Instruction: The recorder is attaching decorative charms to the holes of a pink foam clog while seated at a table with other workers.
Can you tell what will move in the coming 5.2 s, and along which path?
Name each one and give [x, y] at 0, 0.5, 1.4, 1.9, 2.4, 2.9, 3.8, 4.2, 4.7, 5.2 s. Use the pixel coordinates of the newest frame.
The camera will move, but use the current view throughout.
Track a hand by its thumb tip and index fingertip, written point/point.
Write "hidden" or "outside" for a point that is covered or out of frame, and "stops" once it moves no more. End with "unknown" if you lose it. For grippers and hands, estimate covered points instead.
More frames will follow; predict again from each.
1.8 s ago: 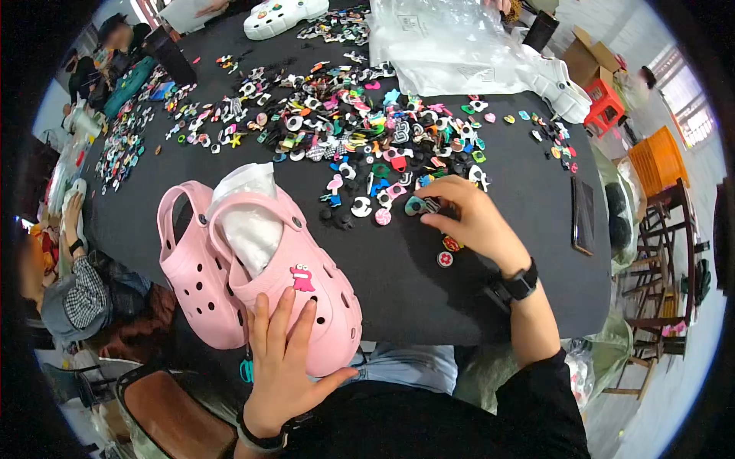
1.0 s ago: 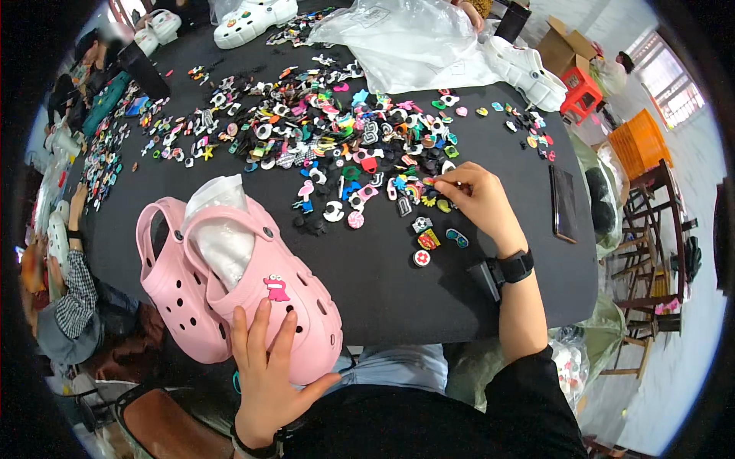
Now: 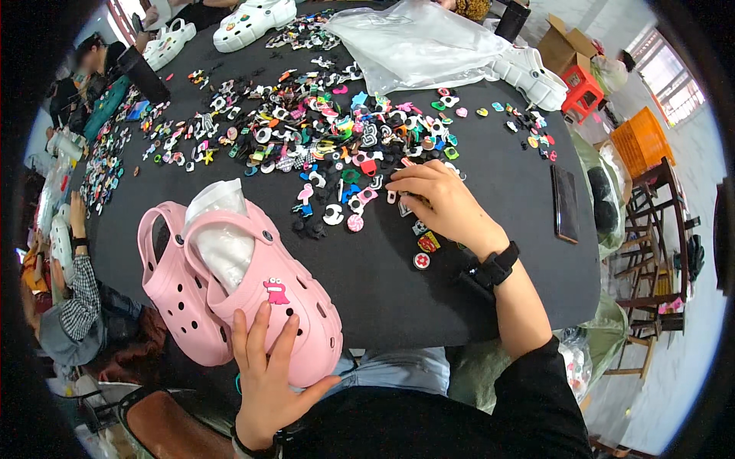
pink clog with white stuffing: [268, 285] [266, 289] [264, 293] [255, 299] [261, 293] [258, 290] [259, 295] [254, 292] [259, 290] [264, 282]
oblong pink and white charm: [392, 195] [403, 183] [279, 334] [260, 332] [255, 325] [258, 324] [249, 322] [250, 317] [256, 321] [255, 307]
right hand: [406, 203]/[395, 190] [414, 192]/[410, 181] [296, 324]/[297, 310] [275, 319]/[270, 309] [262, 325]/[262, 313] [267, 306]/[270, 299] [293, 267]/[285, 278] [280, 291]/[279, 288] [369, 203]/[368, 189] [360, 223]/[360, 210]

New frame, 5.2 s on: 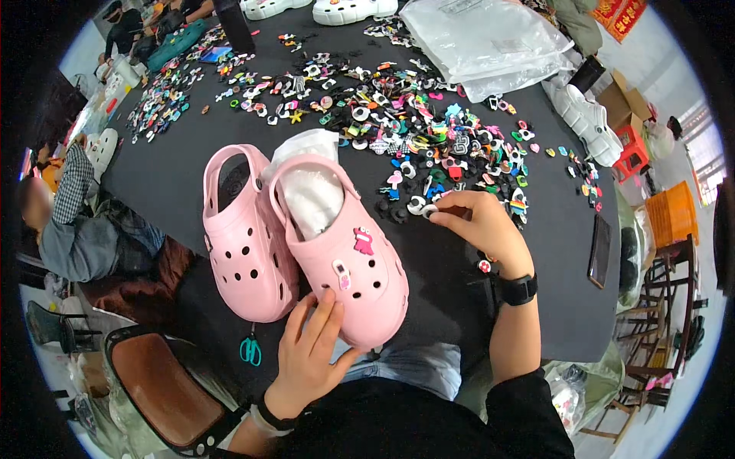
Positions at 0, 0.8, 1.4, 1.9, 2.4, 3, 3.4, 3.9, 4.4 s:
pink swirl lollipop charm: [430, 211] [341, 301] [339, 301] [341, 303] [338, 302] [343, 303] [348, 297] [346, 302] [350, 297]
left hand: [359, 347]/[339, 304] [353, 339]/[326, 303] [340, 329]/[337, 303] [355, 348]/[336, 307] [351, 354]/[336, 315] [346, 346]/[338, 316] [348, 342]/[341, 308] [348, 342]/[350, 312] [354, 338]/[349, 327]
right hand: [437, 219]/[438, 208] [375, 312]/[363, 302] [365, 302]/[361, 290] [363, 311]/[366, 304] [361, 314]/[370, 306] [367, 314]/[365, 306] [396, 249]/[388, 246] [405, 219]/[393, 213] [397, 230]/[390, 217]

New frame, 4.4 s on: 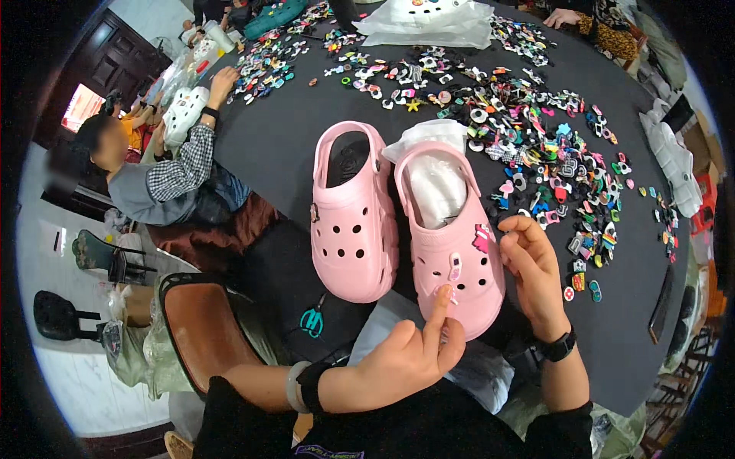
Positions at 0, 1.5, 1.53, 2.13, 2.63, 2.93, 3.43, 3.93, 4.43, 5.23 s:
pink swirl lollipop charm: [448, 295] [436, 300] [436, 300] [437, 300] [433, 300] [434, 300] [439, 307] hidden hidden hidden
green and blue multicolored charm: hidden [517, 189] [517, 189] [530, 206] [529, 222] [527, 219] [524, 227] [484, 291] [478, 298] [429, 304]
left hand: [437, 335]/[437, 324] [426, 335]/[424, 309] [426, 336]/[424, 309] [428, 337]/[427, 315] [426, 338]/[426, 315] [418, 325]/[423, 314] [418, 315]/[426, 312] [469, 322]/[480, 315] [463, 307]/[465, 288] [418, 309]/[418, 301]
right hand: [504, 240]/[499, 225] [529, 217]/[520, 202] [527, 218]/[519, 202] [535, 210]/[535, 201] [545, 230]/[544, 212] [536, 230]/[535, 213] [532, 243]/[534, 221] [498, 304]/[491, 282] [484, 310]/[480, 287] [534, 232]/[536, 203]

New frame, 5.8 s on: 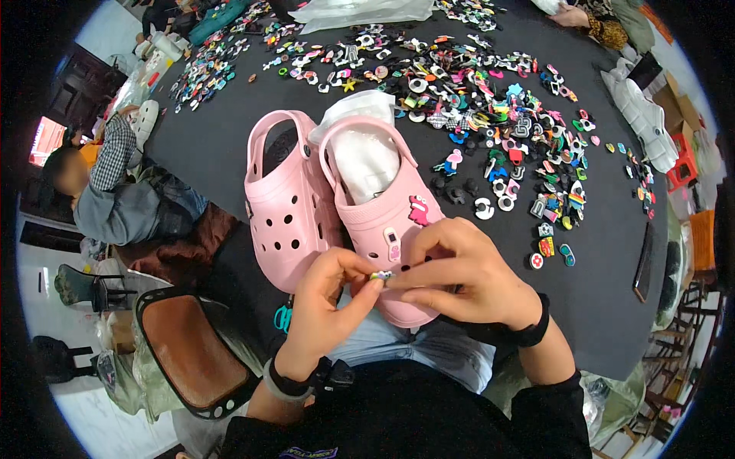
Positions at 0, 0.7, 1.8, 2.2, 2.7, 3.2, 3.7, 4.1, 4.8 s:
green and blue multicolored charm: [381, 275] [388, 280] [379, 271] [369, 277] [374, 278] [385, 268] [373, 278] [365, 263] [379, 256]
left hand: [376, 283]/[368, 266] [384, 277]/[357, 247] [378, 272]/[359, 254] [369, 273]/[364, 251] [377, 276]/[356, 239] [392, 262]/[364, 223] [371, 281]/[343, 223] [367, 267]/[333, 225] [374, 259]/[345, 187]
right hand: [417, 295]/[406, 279] [431, 264]/[422, 253] [442, 220]/[430, 206] [412, 249]/[428, 218] [410, 250]/[430, 219] [411, 237]/[433, 213] [404, 284]/[419, 261] [406, 296]/[416, 278] [408, 289]/[418, 275]

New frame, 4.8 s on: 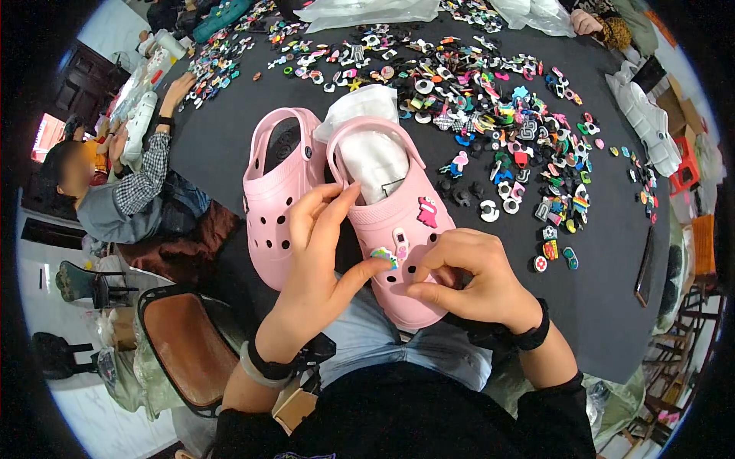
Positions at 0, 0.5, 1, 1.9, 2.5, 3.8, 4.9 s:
green and blue multicolored charm: [385, 257] [389, 253] [385, 285] [383, 279] [386, 275] [392, 279] [391, 279]
left hand: [380, 261]/[352, 188] [378, 261]/[365, 222] [371, 291]/[361, 277] [367, 284]/[357, 243] [374, 285]/[352, 229] [381, 299]/[370, 269] [373, 295]/[364, 271]
right hand: [414, 291]/[423, 277] [420, 278]/[421, 267] [433, 258]/[429, 243] [399, 299]/[417, 294] [400, 297]/[406, 289] [445, 227]/[441, 218] [454, 222]/[449, 217]

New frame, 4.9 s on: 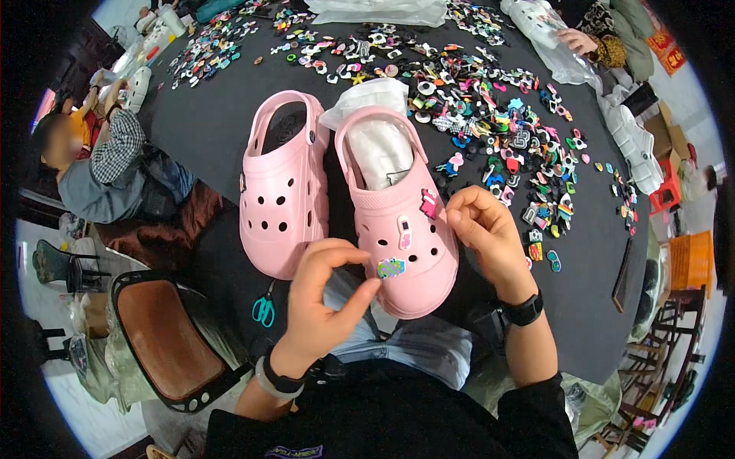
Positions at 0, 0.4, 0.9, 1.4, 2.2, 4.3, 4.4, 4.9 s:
pink clog with white stuffing: [397, 208] [397, 208] [396, 209] [321, 152] [373, 173] [282, 143] stops
pink clog with black insole: [283, 187] [283, 187] [283, 187] [283, 187] [283, 187] [394, 270] [396, 263] [393, 245]
oblong pink and white charm: [404, 232] [404, 232] [404, 232] [283, 193] [368, 196] [261, 151] stops
green and blue multicolored charm: [390, 267] [390, 267] [390, 267] [286, 237] [354, 212] [246, 174] stops
left hand: [366, 285]/[361, 259] [303, 241]/[289, 207] [377, 216]/[371, 191] [254, 163]/[248, 138] [355, 163]/[353, 147] [415, 274]/[375, 280] [415, 265]/[378, 269] [403, 236]/[360, 243]
right hand: [451, 217]/[446, 212] [509, 174]/[472, 194] [513, 170]/[481, 184] [511, 175]/[481, 191] [483, 185]/[457, 199] [475, 206]/[470, 186] [473, 206]/[469, 188] [472, 197]/[468, 177]

